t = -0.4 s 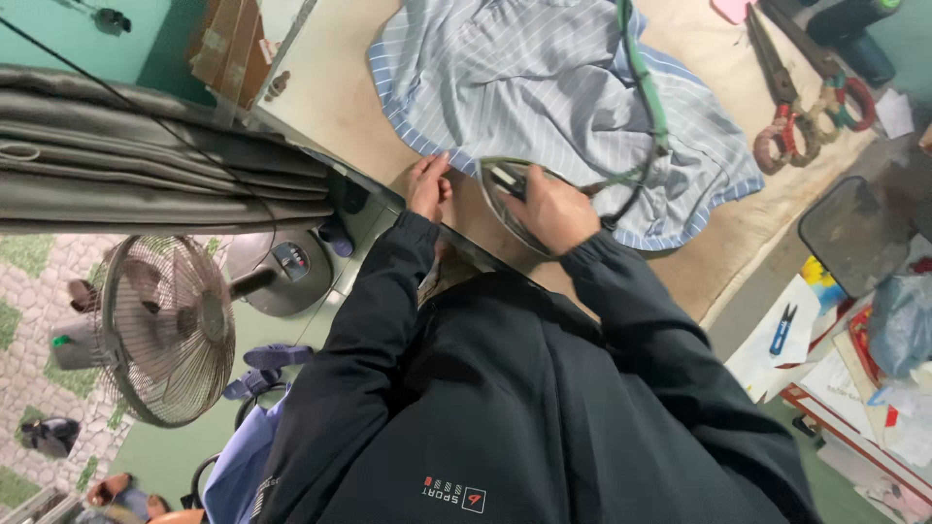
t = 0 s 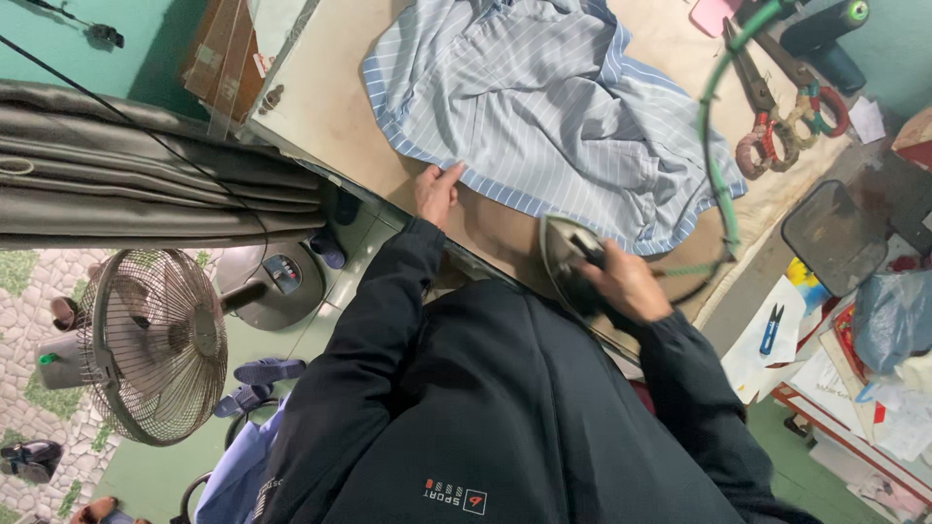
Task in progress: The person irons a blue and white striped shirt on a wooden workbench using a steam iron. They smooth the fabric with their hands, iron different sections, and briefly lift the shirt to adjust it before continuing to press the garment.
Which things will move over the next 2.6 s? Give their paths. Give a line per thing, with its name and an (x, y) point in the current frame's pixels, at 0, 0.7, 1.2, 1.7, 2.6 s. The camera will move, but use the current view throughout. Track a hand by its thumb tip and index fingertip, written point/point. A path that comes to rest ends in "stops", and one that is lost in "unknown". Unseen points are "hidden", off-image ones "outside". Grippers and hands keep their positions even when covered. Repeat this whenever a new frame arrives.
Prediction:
steam iron with green hose: (577, 266) (577, 245) (556, 226) (572, 232) (836, 225)
blue and white striped shirt: (542, 114) (542, 101) (531, 86) (540, 97) (547, 101)
left hand: (462, 156)/(455, 177) (404, 141)/(405, 159) (401, 137)/(405, 157) (404, 141)/(408, 158) (469, 182)/(469, 192)
right hand: (579, 273)/(600, 267) (582, 249)/(607, 239) (561, 223)/(584, 225) (575, 242)/(595, 234) (877, 200)/(918, 213)

